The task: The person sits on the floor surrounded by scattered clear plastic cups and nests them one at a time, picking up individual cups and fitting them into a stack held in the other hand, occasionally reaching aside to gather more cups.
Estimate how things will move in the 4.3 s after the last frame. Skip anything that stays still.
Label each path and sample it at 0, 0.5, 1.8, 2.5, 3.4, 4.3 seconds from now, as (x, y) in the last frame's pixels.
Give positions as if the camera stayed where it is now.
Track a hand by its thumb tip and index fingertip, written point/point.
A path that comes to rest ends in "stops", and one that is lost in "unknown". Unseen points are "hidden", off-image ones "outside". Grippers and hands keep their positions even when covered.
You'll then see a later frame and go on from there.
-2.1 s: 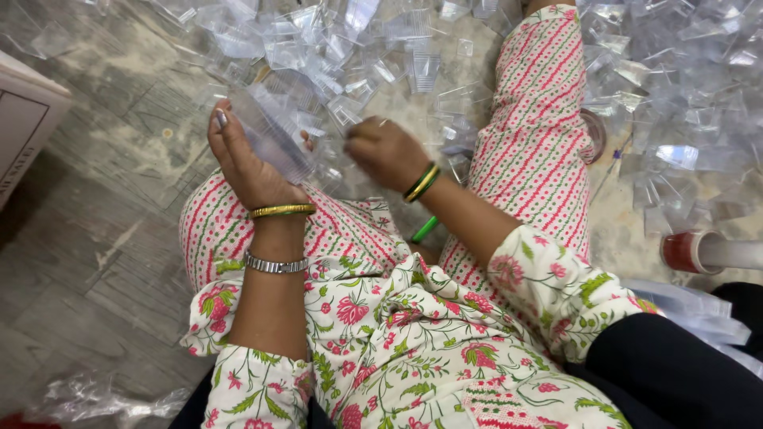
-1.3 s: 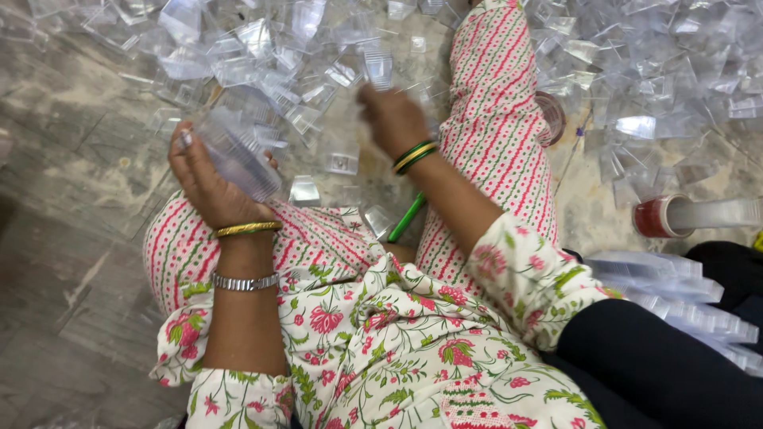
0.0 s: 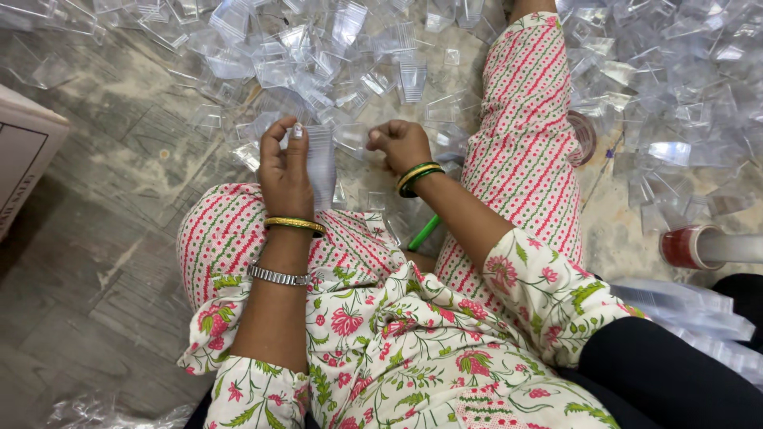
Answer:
stack of clear plastic cups: (318, 164) (346, 171) (294, 148) (305, 167) (349, 199) (364, 200)
clear plastic cup: (353, 138) (357, 123) hidden hidden hidden hidden
left hand: (296, 134)/(292, 122) (356, 155)/(333, 140) (290, 130)/(260, 111) (300, 146)/(277, 125) (309, 161)/(354, 139) (357, 186)/(362, 149)
right hand: (369, 137)/(371, 137) (374, 116)/(366, 110) (416, 121)/(394, 111) (400, 126)/(402, 123) (393, 138)/(372, 133) (399, 131)/(388, 122)

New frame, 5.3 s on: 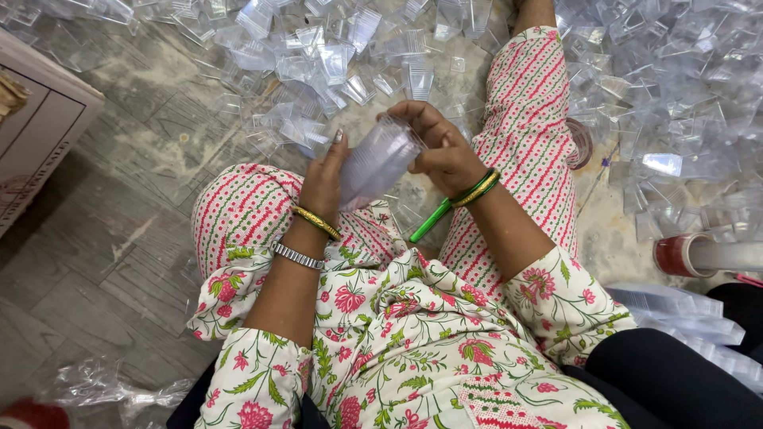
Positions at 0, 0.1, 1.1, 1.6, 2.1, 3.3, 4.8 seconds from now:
stack of clear plastic cups: (376, 163) (377, 159) (377, 152) (634, 132) hidden hidden hidden
left hand: (337, 135)/(360, 147) (336, 138)/(362, 146) (346, 145)/(355, 124) (304, 131)/(338, 123) (310, 136)/(332, 130) (287, 105)/(266, 95) (350, 143)/(351, 145)
right hand: (416, 167)/(394, 110) (417, 162)/(396, 109) (372, 165)/(399, 97) (594, 139)/(679, 90) (568, 286)/(572, 277) (414, 12)/outside (381, 122)/(388, 125)

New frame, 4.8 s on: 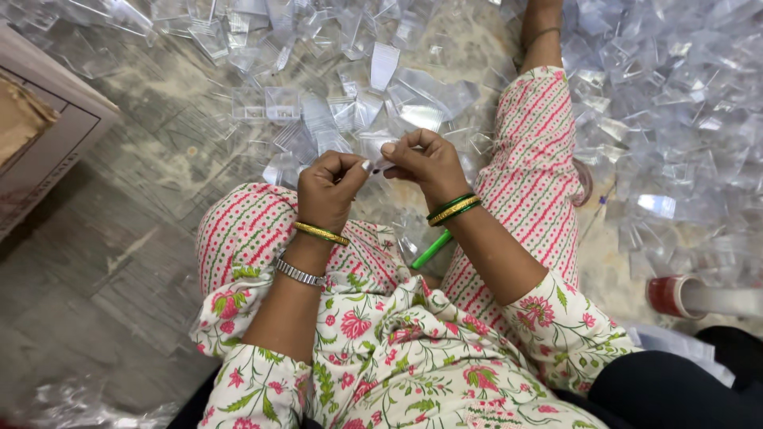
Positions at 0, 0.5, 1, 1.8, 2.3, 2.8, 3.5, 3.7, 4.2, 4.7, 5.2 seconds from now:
stack of clear plastic cups: hidden hidden hidden (404, 111) (390, 178) (386, 177) (384, 178) (380, 178) (379, 179) (360, 185) (359, 195)
left hand: (362, 167)/(362, 169) (64, 110)/(50, 106) (80, 125)/(52, 105) (349, 164)/(337, 143) (397, 202)/(393, 159) (392, 198)/(385, 160) (391, 194)/(383, 154) (388, 192)/(386, 161) (386, 193)/(385, 159) (372, 171)/(357, 149) (371, 169)/(363, 167)
right hand: (394, 148)/(400, 151) (400, 165)/(394, 149) (480, 130)/(482, 126) (411, 120)/(420, 104) (415, 182)/(407, 169) (411, 179)/(403, 167) (411, 178)/(397, 169) (410, 181)/(394, 171) (409, 180)/(399, 170) (482, 128)/(479, 126) (437, 149)/(432, 145)

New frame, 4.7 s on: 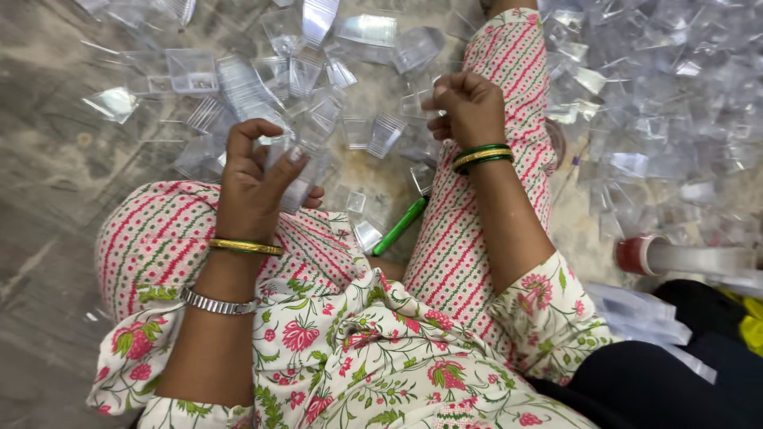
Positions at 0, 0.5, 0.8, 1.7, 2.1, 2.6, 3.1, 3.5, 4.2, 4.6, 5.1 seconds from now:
stack of clear plastic cups: (290, 175) (292, 185) (311, 189) (333, 180) (330, 166) (311, 167) (309, 169) (310, 170) (313, 189) (318, 191) (313, 183)
clear plastic cup: (385, 136) (385, 136) (346, 152) (320, 205) hidden hidden hidden hidden hidden hidden hidden
clear plastic cup: hidden hidden hidden hidden hidden hidden (373, 153) (323, 166) hidden hidden hidden
left hand: (301, 158)/(282, 130) (301, 153)/(294, 151) (331, 174)/(316, 155) (336, 187)/(330, 143) (339, 182)/(319, 150) (331, 178)/(312, 130) (333, 182)/(290, 120) (336, 183)/(303, 141) (335, 188)/(319, 161) (341, 196)/(326, 163) (338, 193)/(314, 160)
right hand: (437, 92)/(434, 89) (391, 116)/(385, 112) (374, 158)/(381, 142) (367, 156)/(353, 155) (370, 153)/(353, 146) (401, 148)/(411, 130) (385, 146)/(386, 123) (348, 179)/(335, 170) (358, 194)/(347, 182) (358, 203)/(347, 193) (362, 191)/(350, 178)

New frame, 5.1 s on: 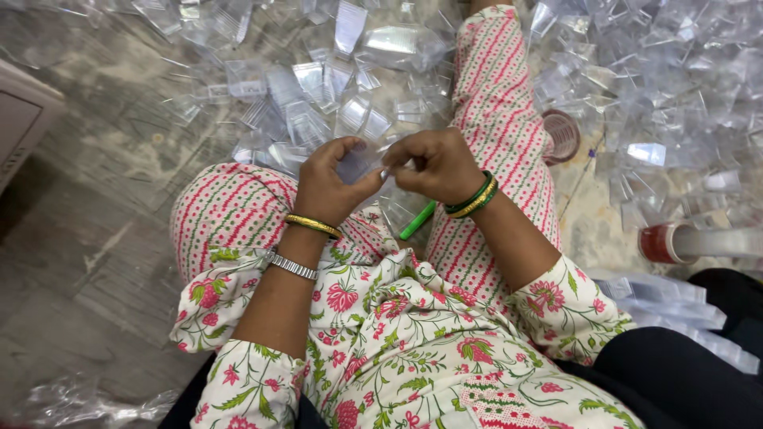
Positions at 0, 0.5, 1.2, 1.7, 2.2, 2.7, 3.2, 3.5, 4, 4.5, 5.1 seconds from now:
stack of clear plastic cups: (358, 164) (349, 159) (332, 151) (343, 158) (343, 153) (342, 151) (348, 154) (366, 173) (354, 157) (331, 157) (344, 169)
left hand: (379, 173)/(358, 146) (373, 165)/(346, 137) (351, 141)/(331, 129) (353, 137)/(333, 129) (353, 137)/(331, 127) (350, 132)/(330, 126) (358, 139)/(336, 129) (367, 151)/(373, 141) (372, 154)/(350, 107) (337, 130)/(325, 113) (350, 141)/(336, 127)
right hand: (401, 170)/(390, 159) (587, 121)/(588, 113) (394, 89)/(396, 64) (397, 116)/(401, 98) (582, 119)/(591, 121) (409, 110)/(406, 98) (398, 123)/(393, 112) (384, 138)/(378, 121) (376, 118)/(370, 120) (435, 103)/(440, 92) (389, 112)/(402, 100)

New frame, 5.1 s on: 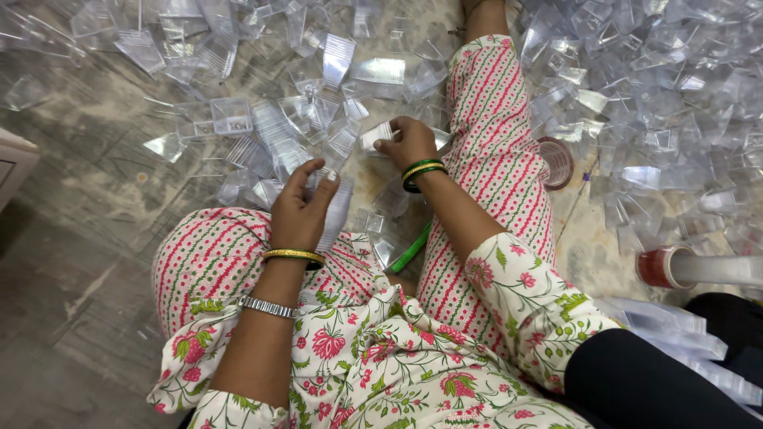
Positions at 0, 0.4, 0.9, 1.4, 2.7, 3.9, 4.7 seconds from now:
stack of clear plastic cups: (330, 206) (335, 199) (313, 195) (320, 196) (341, 206) (402, 189) (579, 252)
clear plastic cup: (377, 137) (336, 166) hidden hidden hidden hidden hidden
clear plastic cup: hidden hidden (373, 147) (354, 135) hidden hidden hidden
left hand: (335, 180)/(322, 163) (348, 183)/(322, 144) (316, 168)/(290, 144) (326, 166)/(298, 140) (305, 162)/(343, 155) (248, 175)/(296, 158) (281, 169)/(304, 160)
right hand: (378, 141)/(391, 129) (348, 161)/(335, 154) (398, 128)/(381, 114) (364, 134)/(357, 117) (395, 146)/(396, 103) (424, 150)/(380, 136) (557, 236)/(569, 221)

